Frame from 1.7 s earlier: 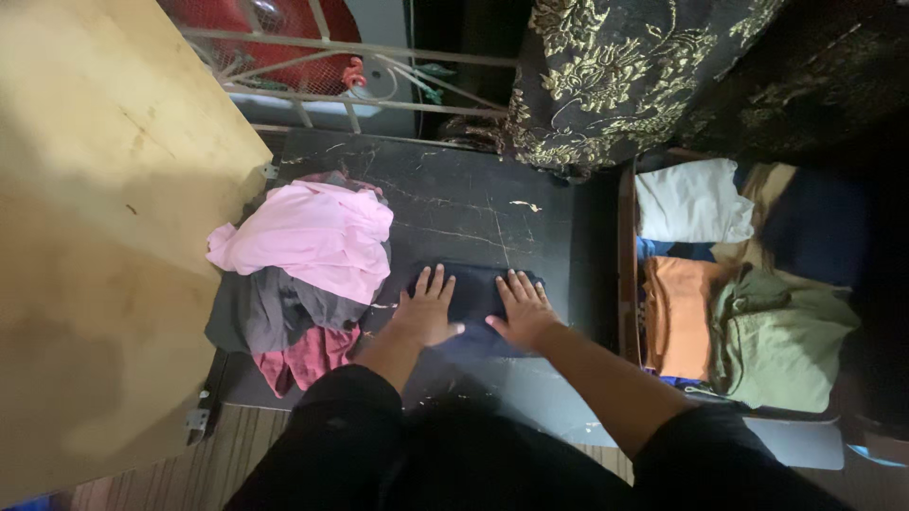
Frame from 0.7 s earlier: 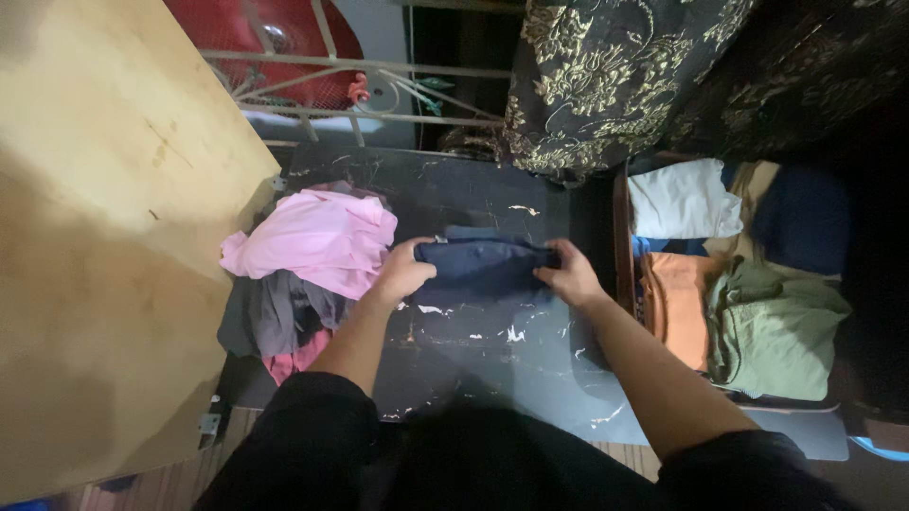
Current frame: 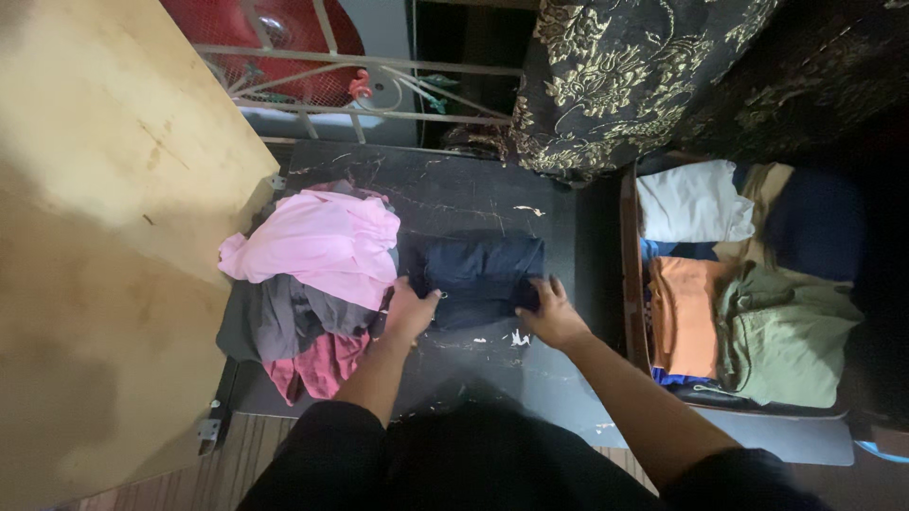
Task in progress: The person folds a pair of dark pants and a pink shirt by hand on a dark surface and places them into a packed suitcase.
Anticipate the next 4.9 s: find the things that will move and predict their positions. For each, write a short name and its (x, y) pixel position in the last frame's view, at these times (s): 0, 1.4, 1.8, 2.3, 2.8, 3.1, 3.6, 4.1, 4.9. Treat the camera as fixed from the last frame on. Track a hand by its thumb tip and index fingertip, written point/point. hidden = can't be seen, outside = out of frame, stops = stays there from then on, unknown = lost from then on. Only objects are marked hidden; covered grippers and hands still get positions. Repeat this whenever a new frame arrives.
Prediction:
dark navy pants: (480, 280) (513, 284) (511, 290) (509, 294) (507, 300) (504, 308) (490, 316) (499, 323) (672, 308)
left hand: (436, 292)/(402, 277) (528, 349)/(534, 345) (525, 361)/(529, 342) (515, 335)/(512, 326) (490, 304)/(452, 294) (477, 295)/(470, 295) (464, 328)/(438, 296) (481, 314)/(457, 287) (596, 279)/(607, 250)
right hand: (518, 315)/(533, 278) (554, 263)/(546, 279) (537, 284)/(536, 284) (543, 309)/(556, 304) (534, 316)/(545, 317) (549, 301)/(551, 299) (511, 321)/(534, 320) (526, 314)/(529, 305) (773, 273)/(700, 274)

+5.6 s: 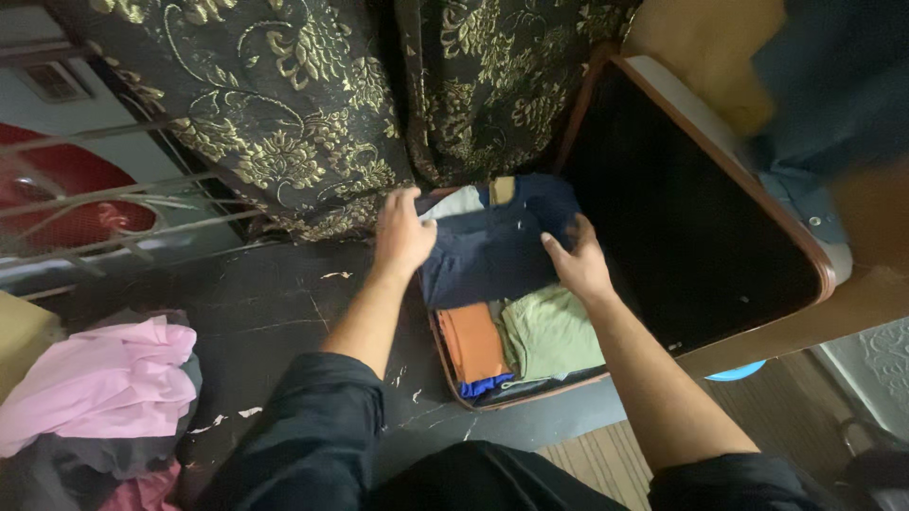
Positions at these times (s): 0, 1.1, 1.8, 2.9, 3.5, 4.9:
light pink shirt: (99, 380) (99, 380) (99, 380) (99, 380) (113, 379) (237, 363)
left hand: (430, 219)/(414, 189) (477, 268)/(466, 235) (487, 282)/(471, 246) (258, 366)/(231, 323) (96, 395)/(69, 363) (157, 315)/(176, 316)
right hand: (545, 237)/(573, 220) (523, 227)/(530, 198) (489, 266)/(499, 228) (273, 361)/(262, 307) (162, 407)/(161, 346) (293, 304)/(289, 307)

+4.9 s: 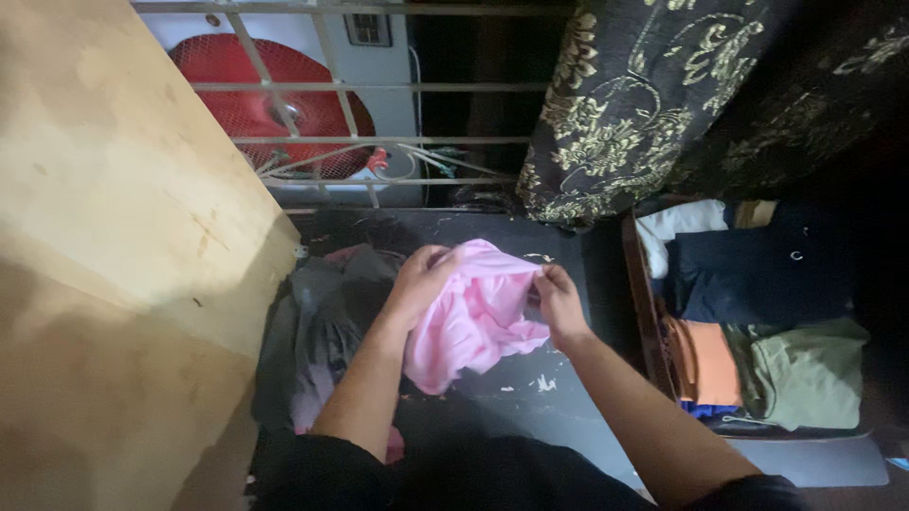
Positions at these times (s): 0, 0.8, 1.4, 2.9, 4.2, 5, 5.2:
light pink shirt: (473, 312) (522, 312) (510, 378) (524, 353) (517, 330) (527, 321) (494, 341)
left hand: (449, 250)/(452, 256) (472, 271)/(471, 262) (484, 367)/(478, 325) (505, 296)/(508, 283) (560, 351)/(562, 365) (447, 276)/(437, 263) (426, 264)/(422, 253)
right hand: (537, 273)/(530, 275) (560, 272)/(558, 251) (539, 347)/(543, 357) (577, 319)/(571, 292) (557, 277)/(529, 284) (558, 345)/(541, 354) (539, 439)/(546, 449)

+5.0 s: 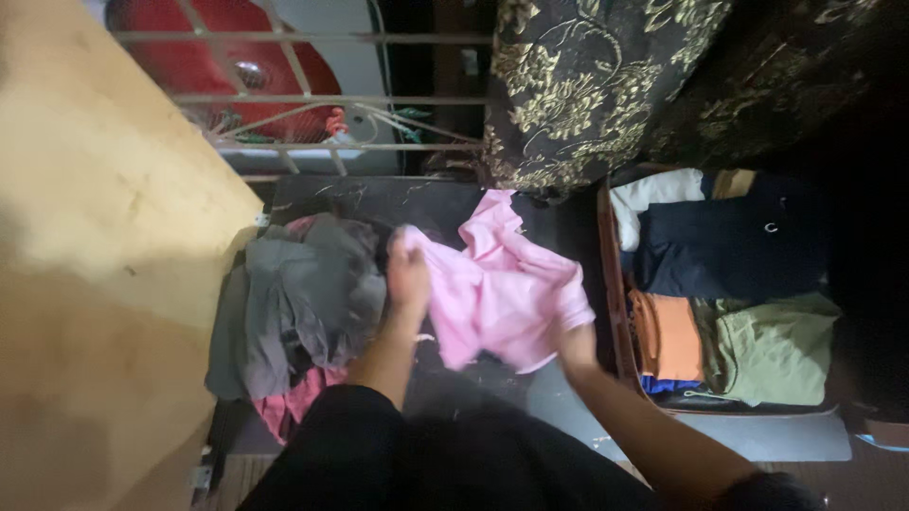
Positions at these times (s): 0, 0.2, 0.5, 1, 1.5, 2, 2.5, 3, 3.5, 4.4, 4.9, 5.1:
light pink shirt: (497, 295) (462, 316) (463, 313) (471, 355) (458, 258) (470, 281) (490, 321) (488, 321) (493, 317) (488, 337) stops
left hand: (416, 249)/(406, 234) (393, 236)/(390, 224) (398, 254)/(379, 237) (389, 306)/(396, 296) (349, 214)/(314, 180) (453, 331)/(449, 306) (429, 301)/(424, 283) (418, 394)/(396, 380) (408, 357)/(412, 349) (368, 374)/(385, 373) (432, 395)/(443, 397) (446, 402)/(439, 392)
right hand: (525, 321)/(509, 330) (501, 415)/(510, 425) (503, 285)/(504, 268) (538, 338)/(536, 337) (531, 225)/(548, 197) (514, 336)/(512, 298) (535, 366)/(539, 354) (541, 341)/(560, 314) (565, 375)/(565, 373) (590, 398)/(586, 403) (567, 417)/(564, 412) (558, 415)/(552, 411)

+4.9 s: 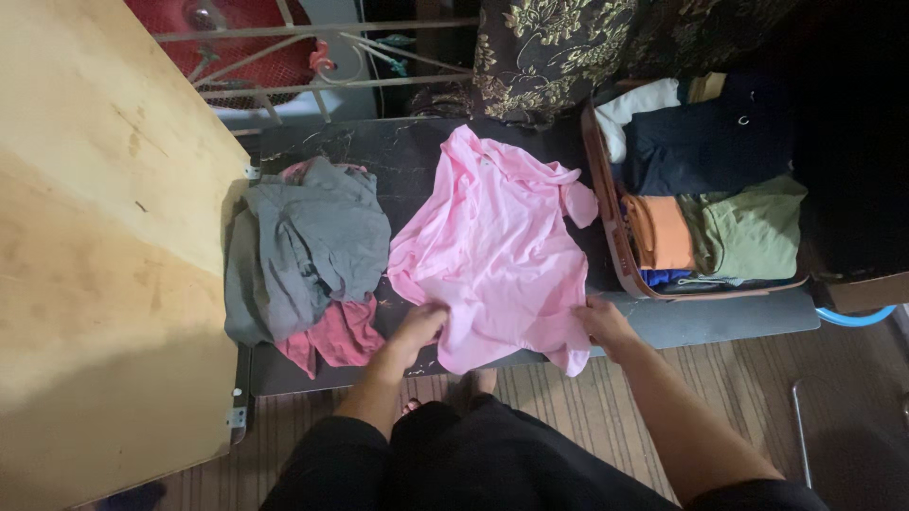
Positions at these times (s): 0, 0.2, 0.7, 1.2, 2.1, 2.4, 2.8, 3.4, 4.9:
light pink shirt: (494, 253) (492, 254) (497, 271) (490, 264) (504, 256) (491, 241) (486, 226) (483, 222) (465, 221)
left hand: (444, 309)/(453, 312) (457, 315)/(449, 308) (396, 360)/(394, 365) (427, 308)/(432, 293) (452, 258)/(427, 215) (399, 195)/(390, 198) (345, 153)/(339, 154) (386, 179)/(370, 154) (284, 143)/(284, 150)
right hand: (573, 309)/(568, 308) (565, 307)/(558, 307) (602, 317)/(600, 315) (539, 315)/(547, 283) (546, 208)/(547, 187) (547, 171)/(550, 165) (545, 137)/(548, 134) (462, 170)/(453, 145) (437, 196)/(414, 138)

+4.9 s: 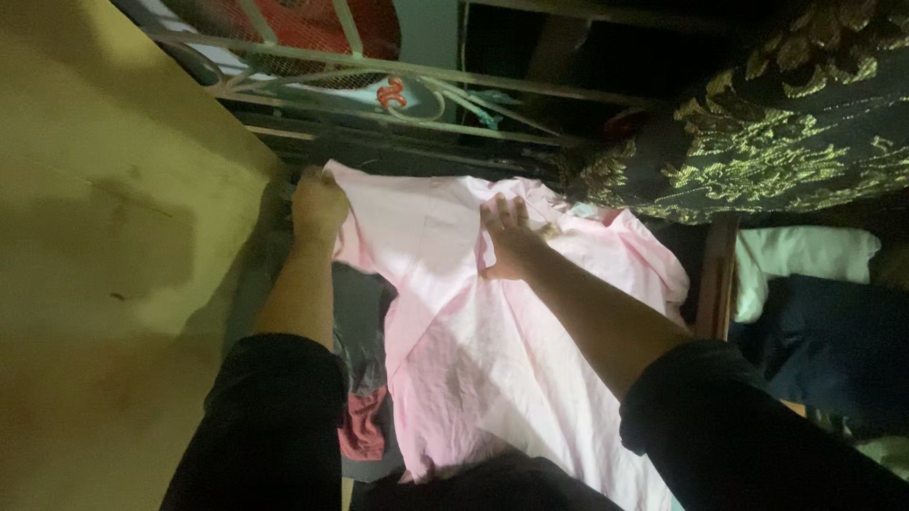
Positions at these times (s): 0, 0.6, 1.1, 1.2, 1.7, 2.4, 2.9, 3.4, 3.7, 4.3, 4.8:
light pink shirt: (504, 329) (518, 337) (501, 334) (499, 331) (527, 335) (528, 335) (523, 332) (526, 333) (529, 335) (545, 327) (544, 330)
left hand: (330, 174)/(329, 176) (403, 166)/(394, 168) (366, 158)/(359, 152) (398, 187)/(394, 171) (456, 260)/(449, 239) (470, 271)/(456, 221) (434, 273)/(435, 255) (431, 286)/(432, 276) (433, 297)/(427, 287) (487, 260)/(489, 209) (478, 231)/(474, 208)
right hand: (484, 280)/(483, 202) (510, 233)/(513, 213) (436, 288)/(443, 225) (436, 285)/(444, 218) (466, 254)/(482, 204) (479, 245)/(495, 214) (492, 240)/(502, 224) (520, 262)/(533, 239) (548, 253)/(555, 234) (477, 330)/(497, 273) (501, 339)/(496, 293)

